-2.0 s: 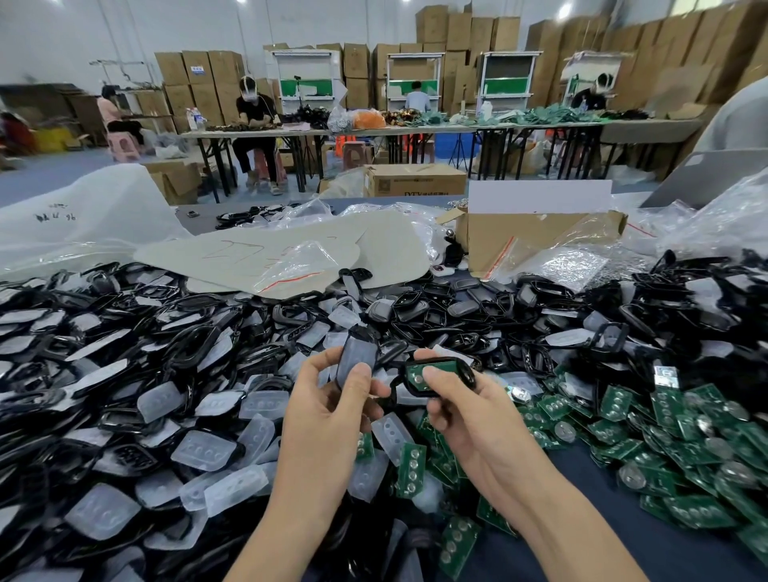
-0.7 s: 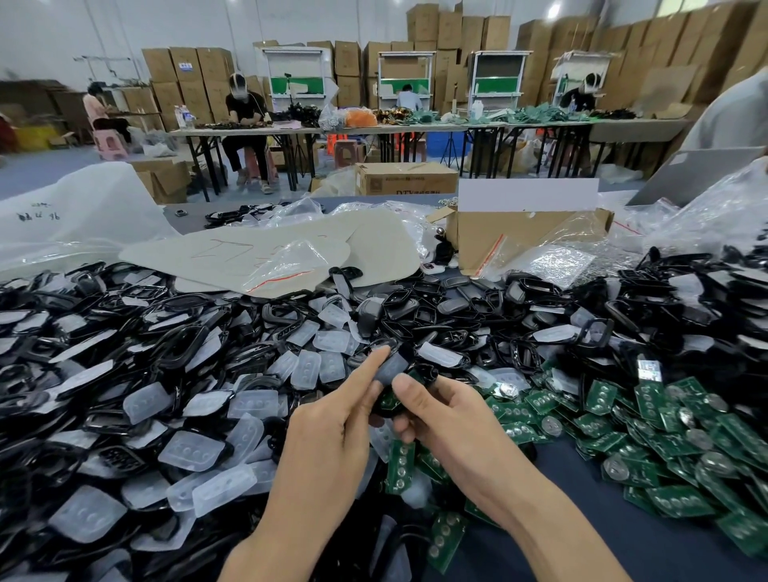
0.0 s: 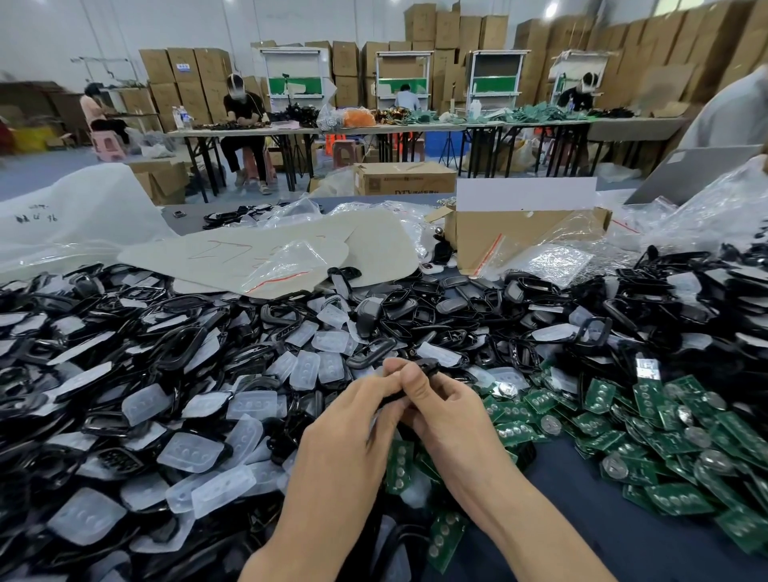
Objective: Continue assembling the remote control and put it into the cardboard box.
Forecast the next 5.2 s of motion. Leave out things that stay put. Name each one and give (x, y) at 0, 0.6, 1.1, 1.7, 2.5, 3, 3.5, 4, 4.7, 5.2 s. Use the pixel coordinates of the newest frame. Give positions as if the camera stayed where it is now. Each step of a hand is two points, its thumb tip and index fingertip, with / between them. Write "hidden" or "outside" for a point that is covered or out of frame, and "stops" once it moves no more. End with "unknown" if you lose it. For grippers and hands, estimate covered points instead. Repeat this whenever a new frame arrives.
black remote shell with gray keypad: (402, 382) (384, 379) (384, 377) (386, 377) (405, 377) (400, 381) (405, 377) (401, 381) (386, 371) (396, 376)
black remote shell with fitted circuit board: (418, 372) (388, 382) (388, 379) (388, 380) (410, 376) (404, 381) (407, 377) (403, 381) (389, 371) (398, 376)
left hand: (407, 400)/(412, 372) (386, 391)/(384, 375) (385, 383)/(393, 368) (391, 381)/(400, 364) (381, 377)/(384, 366) (372, 379)/(374, 385) (389, 383)/(389, 374) (379, 385)/(389, 379) (367, 371)/(380, 357) (393, 387)/(393, 357)
right hand: (405, 356)/(377, 357) (393, 358)/(368, 360) (396, 360)/(369, 369) (402, 353)/(376, 361) (396, 368)/(393, 353) (398, 385)/(394, 370) (401, 382)/(396, 368) (392, 386)/(392, 375) (422, 354)/(376, 349) (426, 360)/(375, 349)

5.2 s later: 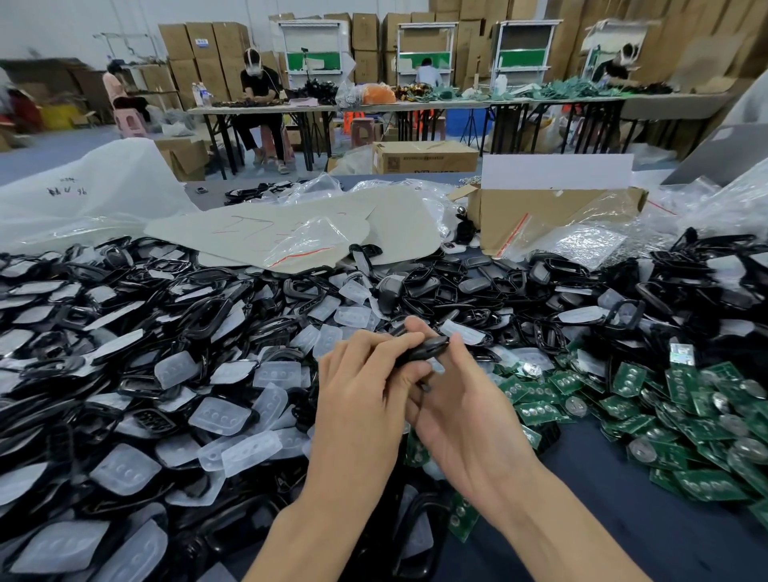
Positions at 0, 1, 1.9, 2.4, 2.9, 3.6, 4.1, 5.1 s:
black remote shell with gray keypad: (421, 350) (421, 353) (398, 365) (417, 351) (418, 355) (421, 350) (422, 350) outside
black remote shell with fitted circuit board: (424, 350) (423, 353) (400, 365) (420, 351) (421, 355) (423, 350) (423, 350) outside
left hand: (419, 360)/(419, 331) (429, 361)/(430, 340) (384, 330)/(408, 349) (414, 360)/(420, 328) (401, 364)/(423, 334) (415, 357)/(425, 340) (402, 359)/(410, 341) outside
right hand: (452, 335)/(400, 323) (438, 343)/(406, 328) (407, 358)/(396, 326) (435, 342)/(404, 319) (432, 350)/(405, 330) (440, 344)/(419, 329) (431, 350)/(425, 343) outside

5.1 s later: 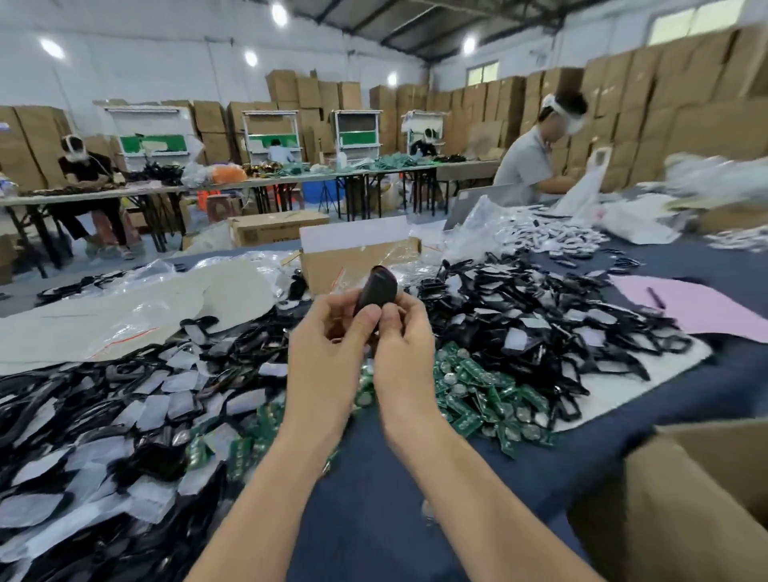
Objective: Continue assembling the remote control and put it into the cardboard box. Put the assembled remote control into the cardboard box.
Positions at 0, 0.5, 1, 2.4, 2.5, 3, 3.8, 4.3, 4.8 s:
green circuit board: hidden hidden hidden (238, 381) (219, 375) (177, 358) (205, 358) stops
black remote back shell: hidden hidden hidden hidden hidden (250, 356) (243, 350) (217, 356) (214, 356)
left hand: (372, 309)/(368, 297) outside (444, 469)/(434, 423) (274, 387)/(278, 386) (259, 380)/(266, 380) (211, 363)/(223, 346) (224, 369)/(218, 356) stops
right hand: (388, 308)/(377, 294) outside/(767, 357) (524, 376)/(525, 356) (294, 331)/(291, 321) (283, 329)/(281, 322) (262, 351)/(276, 350) (268, 361)/(263, 334) (248, 379)/(243, 351) (247, 381)/(237, 357)

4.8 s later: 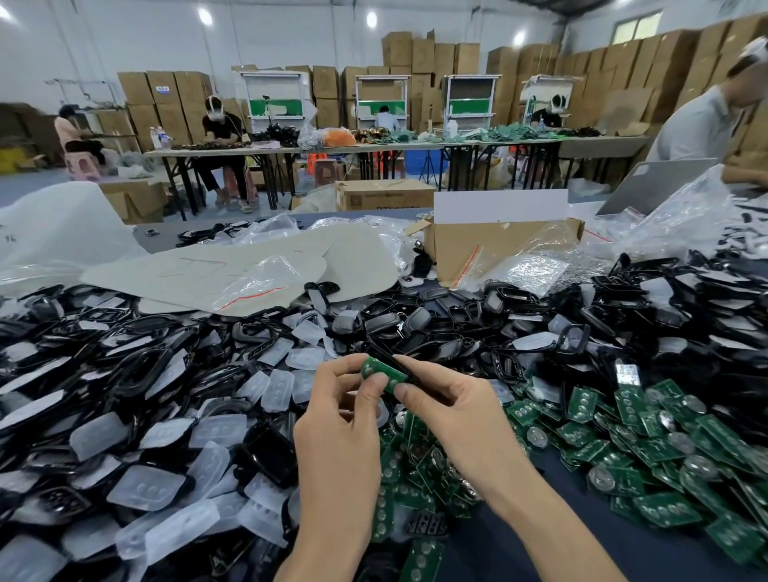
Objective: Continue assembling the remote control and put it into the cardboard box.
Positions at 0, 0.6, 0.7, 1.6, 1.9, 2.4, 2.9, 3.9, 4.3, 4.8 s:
green circuit board: (384, 373) (379, 370) (378, 370) (360, 386) (304, 429) (304, 429) (304, 429) (304, 429) hidden hidden
black remote back shell: (390, 364) (384, 364) (383, 364) (360, 385) (300, 435) (300, 435) (300, 435) (300, 435) hidden hidden
left hand: (380, 370)/(374, 360) (382, 371)/(367, 357) (383, 370)/(364, 357) (339, 371)/(342, 362) (207, 361)/(219, 346) (103, 361)/(112, 362) (62, 345)/(72, 351) outside outside outside
right hand: (396, 387)/(393, 354) (392, 390)/(384, 360) (390, 390)/(384, 360) (381, 368)/(368, 363) (368, 366)/(367, 356) (255, 309)/(251, 304) (209, 332)/(206, 334) outside outside (3, 288)/(15, 295)

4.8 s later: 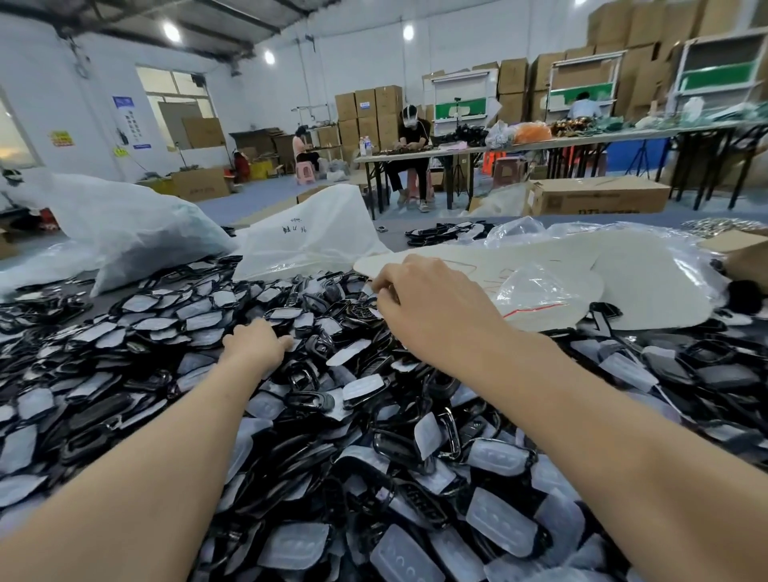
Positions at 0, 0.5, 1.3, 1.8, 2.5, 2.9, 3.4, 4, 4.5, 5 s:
second black remote shell with gray keypad: hidden (261, 325) outside outside outside outside outside outside outside outside
left hand: (290, 337)/(260, 342) (284, 325)/(267, 327) outside outside outside outside outside outside outside outside
right hand: (384, 282)/(378, 288) (409, 273)/(398, 275) outside outside outside outside outside outside outside outside

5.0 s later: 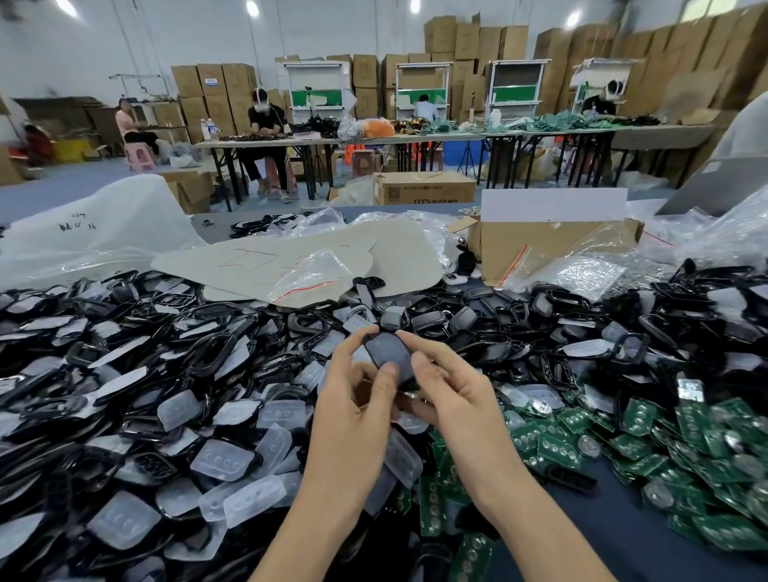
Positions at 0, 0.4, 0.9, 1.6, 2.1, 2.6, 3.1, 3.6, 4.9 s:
green circuit board: hidden (405, 393) (400, 394) (425, 371) (440, 381) (435, 368) (428, 373) (412, 369) (427, 367)
black remote back shell: hidden (405, 396) (405, 397) (430, 368) (440, 377) (439, 367) (429, 371) (413, 369) (425, 371)
second black remote shell with gray keypad: (390, 358) (300, 335) (323, 346) (359, 341) (407, 378) (392, 370) (384, 355) (361, 351) (377, 356)
left hand: (389, 362)/(380, 326) (296, 342)/(275, 322) (319, 345)/(307, 326) (352, 350)/(357, 328) (392, 376)/(403, 356) (402, 366)/(411, 359) (397, 361)/(399, 381) (362, 353)/(370, 362) (376, 357)/(381, 333)
right hand: (412, 356)/(395, 336) (483, 347)/(463, 327) (401, 389)/(417, 371) (433, 341)/(419, 343) (442, 341)/(419, 347) (410, 350)/(401, 361) (398, 361)/(391, 365) (395, 371)/(394, 346) (405, 370)/(395, 354)

